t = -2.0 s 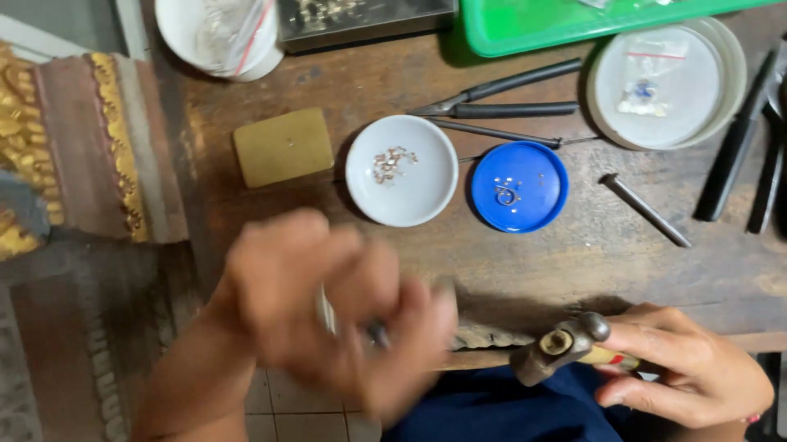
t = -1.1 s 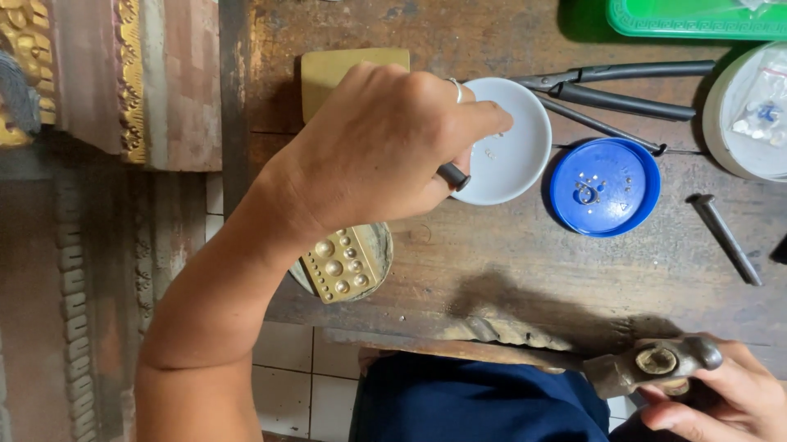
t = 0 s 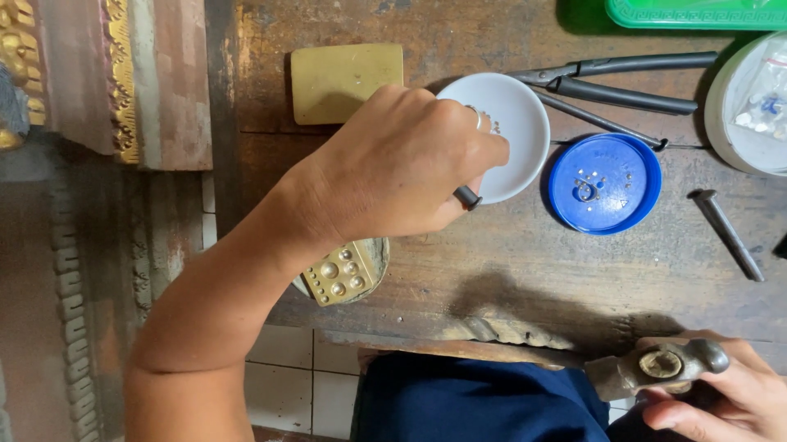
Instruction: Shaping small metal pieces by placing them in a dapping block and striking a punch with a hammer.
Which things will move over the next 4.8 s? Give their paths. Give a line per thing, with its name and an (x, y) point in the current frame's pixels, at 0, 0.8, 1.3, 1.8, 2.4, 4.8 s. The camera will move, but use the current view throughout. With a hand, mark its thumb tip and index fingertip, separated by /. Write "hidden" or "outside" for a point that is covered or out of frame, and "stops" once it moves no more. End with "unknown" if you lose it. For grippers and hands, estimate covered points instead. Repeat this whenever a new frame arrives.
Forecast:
ball-peen hammer: (662, 367) (644, 366) (658, 366) (648, 356) (645, 358) hidden
steel dapping punch: (466, 196) (470, 159) (439, 76) (451, 87) (460, 97) (316, 336)
left hand: (449, 162)/(445, 176) (481, 168)/(500, 169) (531, 119)/(529, 80) (511, 119)/(510, 71) (515, 131)/(515, 82) (351, 299)/(312, 284)
right hand: (652, 413)/(646, 350) (646, 414)/(639, 353) (651, 412)/(641, 348) (652, 414)/(649, 349) (652, 411)/(666, 343) unknown

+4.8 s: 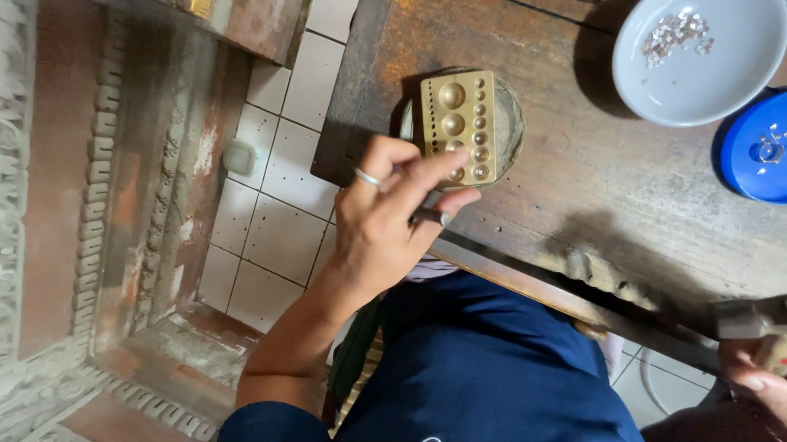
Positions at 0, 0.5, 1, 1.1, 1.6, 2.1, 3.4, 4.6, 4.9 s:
ball-peen hammer: hidden hidden (657, 182) (639, 178) (546, 193) (722, 171) (627, 184) (614, 186) (554, 186)
steel dapping punch: (430, 216) (483, 170) (492, 180) (497, 184) (487, 184) (492, 169) stops
left hand: (473, 192)/(456, 156) (482, 182)/(487, 160) (497, 184)/(492, 174) (496, 183)/(490, 173) (487, 186)/(489, 168) (492, 189)/(490, 163) (489, 183)/(491, 164) (498, 179)/(493, 163) (494, 175)/(500, 169)

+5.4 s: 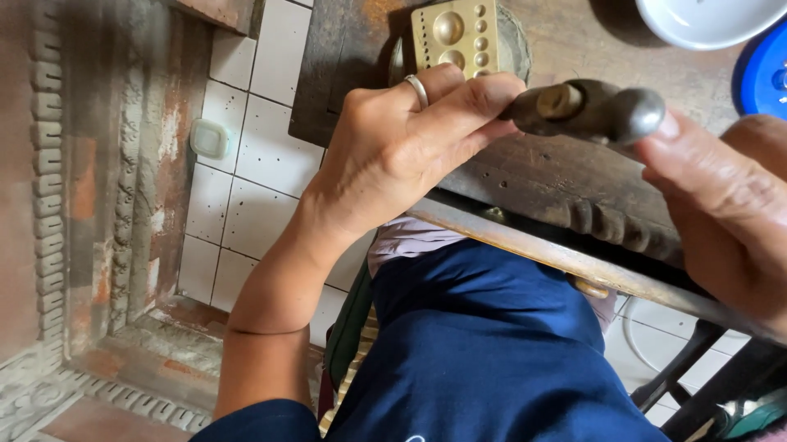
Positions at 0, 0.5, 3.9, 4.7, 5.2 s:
ball-peen hammer: (584, 110) (701, 89) (579, 114) (577, 122) (682, 137)
steel dapping punch: (512, 89) (510, 81) hidden hidden (513, 67)
left hand: (512, 111)/(521, 88) (514, 108)/(506, 68) (512, 101)/(529, 71) (511, 110)/(533, 78) (517, 104)/(508, 57)
right hand: (671, 167)/(659, 119) (754, 235)/(731, 198) (687, 165)/(667, 144) (687, 172)/(654, 132) (720, 249)/(689, 175)

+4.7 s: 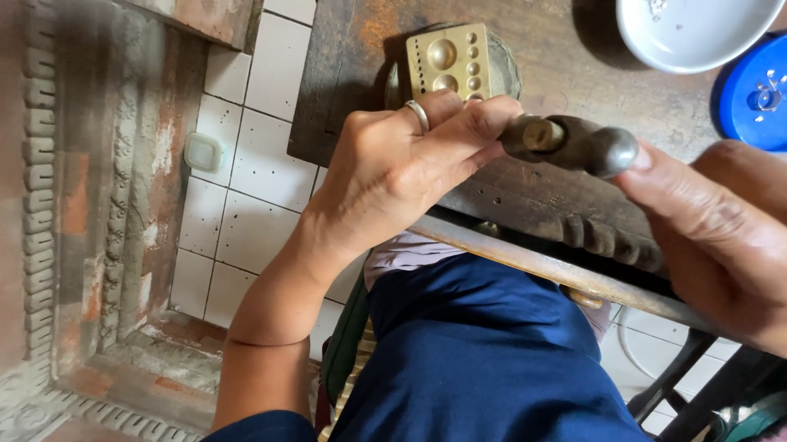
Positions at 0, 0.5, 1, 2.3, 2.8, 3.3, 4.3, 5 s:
ball-peen hammer: (566, 142) (667, 152) (580, 144) hidden outside (746, 267) (749, 280) (746, 285)
steel dapping punch: hidden (505, 95) (513, 121) hidden (474, 172) outside outside outside
left hand: (504, 132)/(524, 106) (510, 128)/(500, 86) (507, 129)/(518, 108) (456, 136)/(480, 117) (478, 153)/(507, 158) outside outside outside
right hand: (670, 189)/(637, 154) (707, 259)/(675, 188) (665, 195)/(635, 143) unknown

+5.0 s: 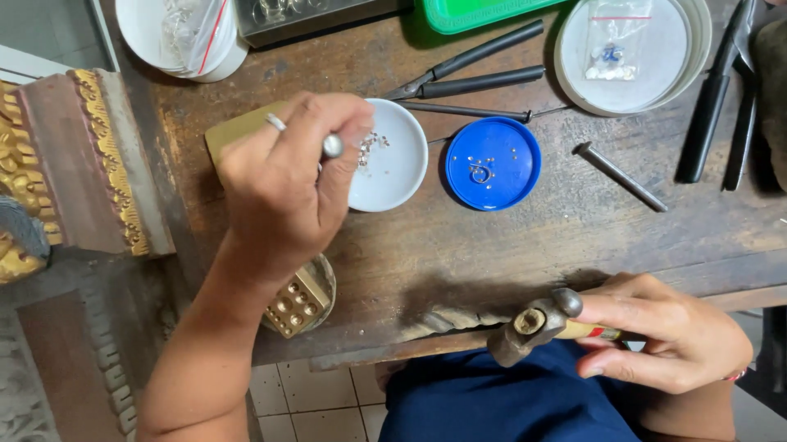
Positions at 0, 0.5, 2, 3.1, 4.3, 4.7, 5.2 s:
ball-peen hammer: (544, 325) (562, 326) (553, 330) (564, 324) (587, 323) stops
steel dapping punch: (331, 147) (357, 209) (324, 155) (316, 153) (351, 173) (336, 168) (377, 205)
left hand: (356, 127)/(368, 120) (394, 215)/(356, 198) (394, 163)/(376, 161) (384, 165)/(365, 155) (336, 178)/(373, 147) (327, 173)/(362, 150) (369, 206)/(386, 199)
right hand: (591, 367)/(561, 307) (596, 372)/(573, 310) (590, 366)/(555, 316) (595, 372)/(575, 305) (613, 373)/(609, 300) (605, 371)/(611, 297) (603, 369)/(600, 299)

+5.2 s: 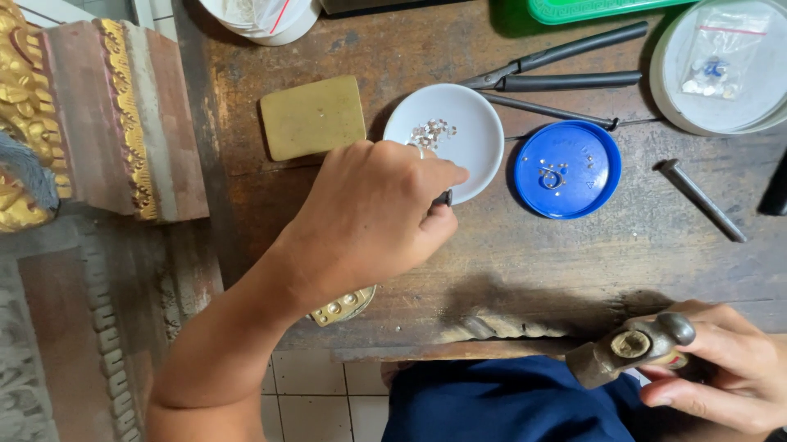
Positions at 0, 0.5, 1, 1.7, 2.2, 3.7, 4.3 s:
ball-peen hammer: (633, 347) (617, 355) (618, 356) (622, 355) (631, 353) (652, 354) (654, 352)
steel dapping punch: (441, 198) (430, 191) (394, 123) (388, 117) (393, 110) (380, 103) (378, 102)
left hand: (433, 198)/(451, 193) (455, 205)/(457, 212) (460, 139)/(447, 146) (457, 123)/(457, 119) (436, 108)/(447, 108) (437, 107)/(442, 108) (434, 112)/(435, 97)
right hand: (651, 395)/(660, 323) (651, 397)/(622, 358) (656, 398)/(628, 355) (648, 396)/(636, 332) (650, 397)/(639, 342) (653, 393)/(640, 347) (656, 393)/(647, 342)

